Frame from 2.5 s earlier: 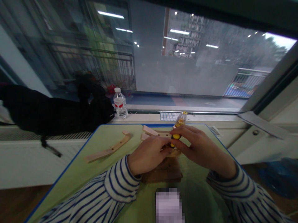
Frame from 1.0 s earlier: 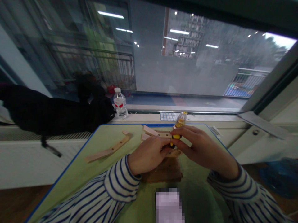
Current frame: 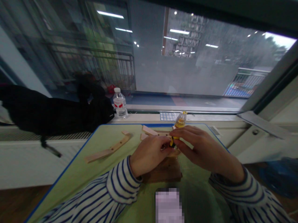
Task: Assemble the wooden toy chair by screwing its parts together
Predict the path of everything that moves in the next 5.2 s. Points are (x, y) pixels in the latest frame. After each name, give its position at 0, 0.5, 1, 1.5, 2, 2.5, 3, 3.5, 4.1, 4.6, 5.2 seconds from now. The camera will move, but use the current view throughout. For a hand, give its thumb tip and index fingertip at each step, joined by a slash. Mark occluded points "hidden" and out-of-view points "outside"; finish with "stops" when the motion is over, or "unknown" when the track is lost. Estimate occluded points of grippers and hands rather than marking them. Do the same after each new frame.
right hand: (177, 144)/(170, 140) (176, 144)/(171, 139) (174, 144)/(170, 139) (177, 144)/(170, 140) (175, 144)/(171, 139) (174, 145)/(170, 139) (178, 145)/(169, 137) (177, 144)/(171, 141) (175, 144)/(170, 139) (174, 144)/(169, 134) (181, 134)/(180, 136)

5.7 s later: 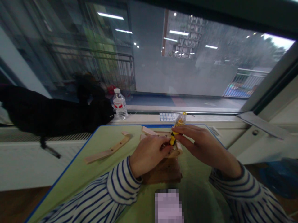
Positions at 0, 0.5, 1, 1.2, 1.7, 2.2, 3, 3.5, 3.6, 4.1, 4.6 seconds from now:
right hand: (178, 138)/(170, 131) (177, 136)/(172, 132) (178, 138)/(172, 133) (177, 137)/(171, 132) (175, 138)/(170, 132) (175, 140)/(169, 132) (174, 141)/(168, 134) (171, 142)/(168, 135) (171, 141)/(168, 135) (177, 140)/(167, 134) (176, 141)/(169, 134)

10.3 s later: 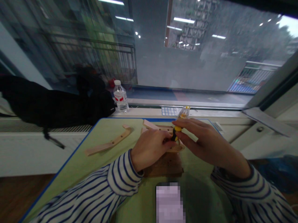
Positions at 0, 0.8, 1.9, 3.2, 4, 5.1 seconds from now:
right hand: (180, 136)/(171, 126) (179, 135)/(173, 129) (181, 136)/(172, 132) (179, 137)/(171, 129) (179, 136)/(173, 130) (179, 137)/(171, 131)

